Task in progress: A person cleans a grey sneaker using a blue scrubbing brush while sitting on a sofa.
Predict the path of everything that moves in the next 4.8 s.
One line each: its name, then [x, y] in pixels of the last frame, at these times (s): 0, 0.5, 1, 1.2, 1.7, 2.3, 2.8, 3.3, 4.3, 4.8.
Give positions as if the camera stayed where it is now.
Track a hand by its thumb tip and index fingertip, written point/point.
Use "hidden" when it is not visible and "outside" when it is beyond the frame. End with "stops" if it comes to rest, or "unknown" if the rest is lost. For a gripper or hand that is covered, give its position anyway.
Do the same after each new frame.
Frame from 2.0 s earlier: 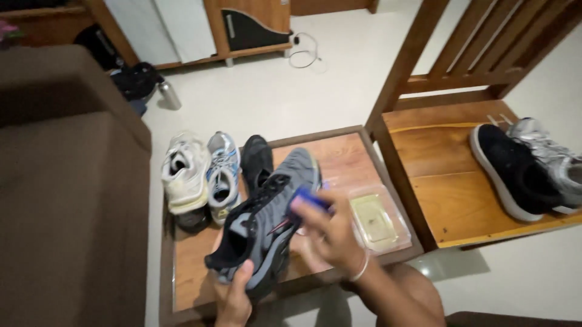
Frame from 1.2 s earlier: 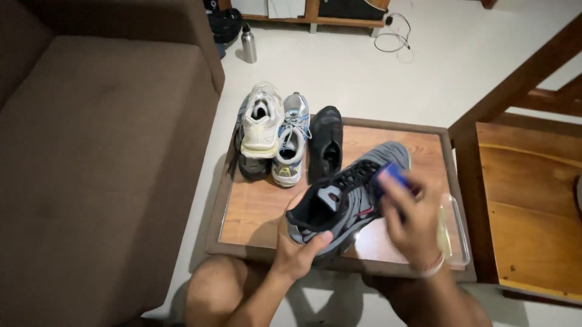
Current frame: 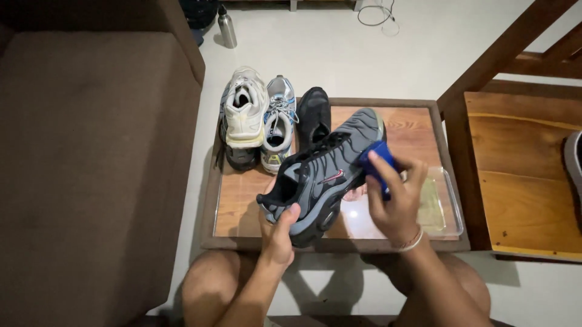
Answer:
grey sneaker with red logo: [325, 177] [332, 177] [338, 173] [335, 178] [328, 173] [322, 174] [336, 176] [342, 180] [348, 189] [355, 190]
blue scrubbing brush: [380, 163] [376, 168] [354, 193] [394, 152] [375, 170] [444, 173] [431, 184] [402, 152] [392, 155] [416, 137]
left hand: [301, 198]/[287, 171] [306, 204]/[291, 174] [313, 209]/[295, 171] [314, 211]/[295, 174] [297, 203]/[285, 174] [291, 211]/[276, 176] [306, 209]/[292, 173] [324, 224]/[302, 180] [334, 243]/[314, 194] [336, 242]/[316, 193]
right hand: [371, 178]/[372, 156] [368, 181]/[363, 164] [345, 209]/[338, 193] [383, 164]/[381, 144] [359, 183]/[361, 163] [438, 177]/[450, 152] [426, 189]/[431, 174] [391, 166]/[396, 143] [383, 170]/[379, 149] [410, 147]/[410, 125]

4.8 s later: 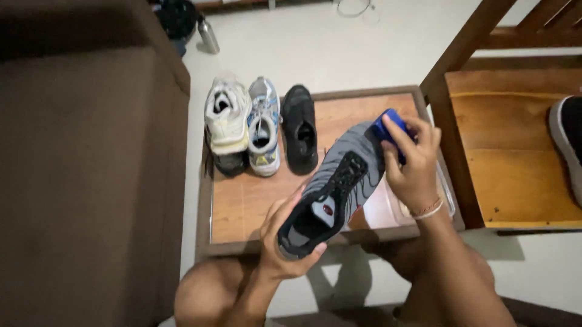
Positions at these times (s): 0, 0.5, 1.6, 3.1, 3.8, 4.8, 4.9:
grey sneaker with red logo: [335, 188] [333, 183] [311, 173] [316, 177] [307, 176] [325, 185] [324, 182]
blue scrubbing brush: [392, 130] [385, 142] [332, 198] [348, 191] [425, 176] [389, 157] [357, 183]
left hand: [321, 241]/[297, 194] [321, 235]/[295, 190] [285, 208]/[274, 182] [286, 214]/[273, 181] [276, 215]/[266, 183] [298, 215]/[284, 181] [295, 215]/[281, 183]
right hand: [388, 140]/[385, 118] [381, 152]/[384, 128] [322, 212]/[315, 202] [342, 206]/[339, 190] [418, 185]/[426, 160] [382, 169]/[391, 146] [359, 197]/[351, 179]

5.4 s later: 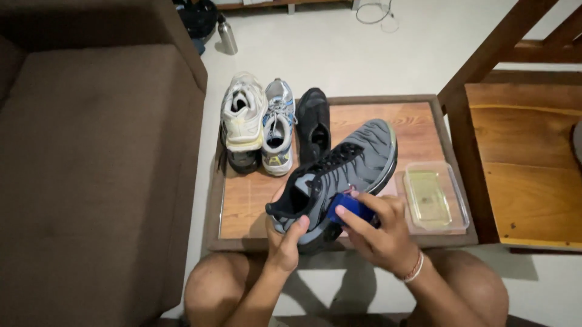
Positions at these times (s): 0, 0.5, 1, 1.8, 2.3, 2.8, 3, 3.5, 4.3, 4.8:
blue scrubbing brush: [351, 210] [378, 176] [396, 153] [405, 150] [406, 148] [351, 192] [343, 198] [390, 160] [396, 155] [402, 148]
left hand: [305, 214]/[294, 181] [307, 213]/[297, 183] [313, 219]/[296, 181] [322, 233]/[302, 188] [317, 227]/[299, 185] [303, 206]/[290, 180] [303, 205]/[289, 180] [298, 206]/[287, 178] [306, 216]/[293, 180] [313, 219]/[296, 180]
right hand: [349, 225]/[339, 210] [373, 186]/[365, 170] [387, 164]/[392, 140] [399, 162]/[398, 140] [402, 160]/[406, 135] [346, 209]/[339, 189] [335, 223]/[326, 200] [381, 171]/[384, 147] [390, 167]/[396, 144] [397, 160]/[403, 138]

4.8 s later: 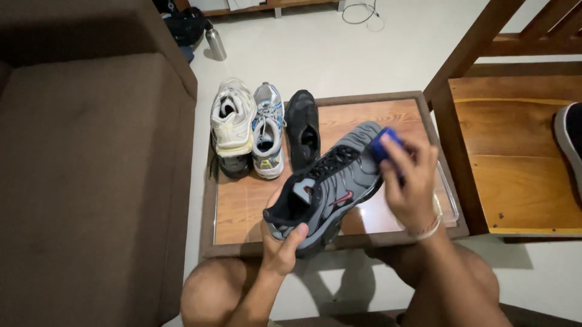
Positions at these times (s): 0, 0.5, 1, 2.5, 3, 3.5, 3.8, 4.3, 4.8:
grey sneaker with red logo: [326, 187] [325, 186] [325, 181] [346, 196] [347, 198] [351, 199] [352, 194] [351, 191] [355, 195]
blue scrubbing brush: [387, 148] [368, 172] [427, 178] [371, 174] [366, 179] [384, 159] [378, 182] [429, 182] [386, 182]
left hand: [304, 222]/[286, 184] [304, 224]/[284, 185] [306, 223]/[283, 186] [333, 237]/[347, 231] [336, 237]/[352, 232] [348, 238]/[356, 234] [338, 234]/[353, 229] [347, 236]/[350, 221] [358, 235]/[370, 226]
right hand: [384, 160]/[387, 138] [365, 185]/[360, 167] [422, 185]/[430, 164] [367, 189]/[364, 168] [370, 187]/[357, 173] [379, 172]/[376, 152] [380, 196]/[373, 177] [424, 190]/[431, 169] [396, 173]/[381, 165]

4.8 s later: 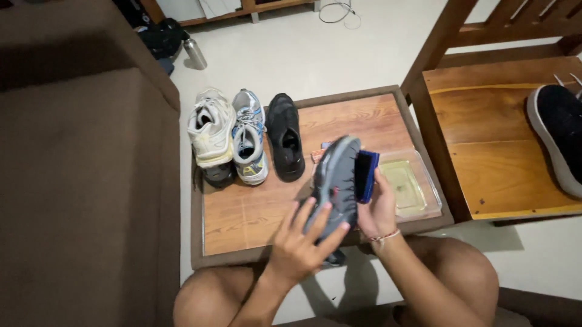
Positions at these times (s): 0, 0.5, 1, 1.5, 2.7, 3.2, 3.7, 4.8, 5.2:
grey sneaker with red logo: [334, 193] [321, 193] [320, 206] [305, 213] [280, 192] [254, 188] [222, 203] [292, 205] [315, 214]
blue scrubbing brush: [366, 176] [354, 176] [353, 171] [409, 162] [297, 203] [284, 215] [295, 212] [303, 202] [323, 188]
left hand: [337, 234]/[347, 224] [338, 251]/[329, 214] [295, 198]/[308, 196] [302, 227]/[300, 209] [264, 205]/[267, 186] [235, 204]/[253, 185] [172, 197]/[209, 187] [286, 207]/[279, 182] [310, 211]/[294, 186]
right hand: [374, 167]/[360, 160] [369, 167]/[343, 160] [367, 163]/[342, 158] [410, 159]/[417, 139] [297, 215]/[286, 200] [281, 226]/[273, 215] [295, 223]/[287, 211] [303, 220]/[296, 200] [320, 204]/[316, 185]

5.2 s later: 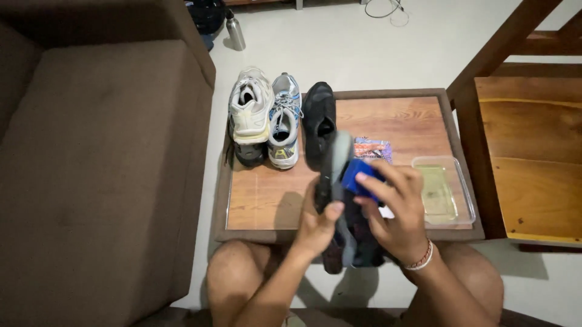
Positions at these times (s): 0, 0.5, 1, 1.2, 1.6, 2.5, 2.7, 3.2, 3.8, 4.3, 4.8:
grey sneaker with red logo: [346, 205] [336, 202] [345, 209] [329, 198] [330, 202] [298, 196] [299, 194] [341, 213] [342, 211] [325, 202] [298, 180]
blue scrubbing brush: [363, 179] [355, 190] [357, 168] [342, 197] [342, 197] [438, 169] [442, 173] [358, 209] [357, 164] [339, 197] [327, 220]
left hand: [342, 201]/[327, 175] [314, 187]/[311, 165] [319, 187]/[321, 181] [302, 184]/[326, 181] [305, 187]/[327, 183] [267, 189]/[285, 168] [270, 185]/[290, 172] [315, 189]/[322, 192] [327, 196]/[323, 171] [304, 187]/[318, 173] [270, 174]/[275, 158]
right hand: [357, 195]/[357, 175] [351, 204]/[348, 187] [355, 182]/[350, 166] [341, 210]/[334, 197] [341, 208]/[334, 196] [425, 176]/[444, 152] [434, 179]/[446, 161] [352, 226]/[351, 205] [352, 179]/[353, 155] [340, 212]/[330, 193] [329, 230]/[315, 220]

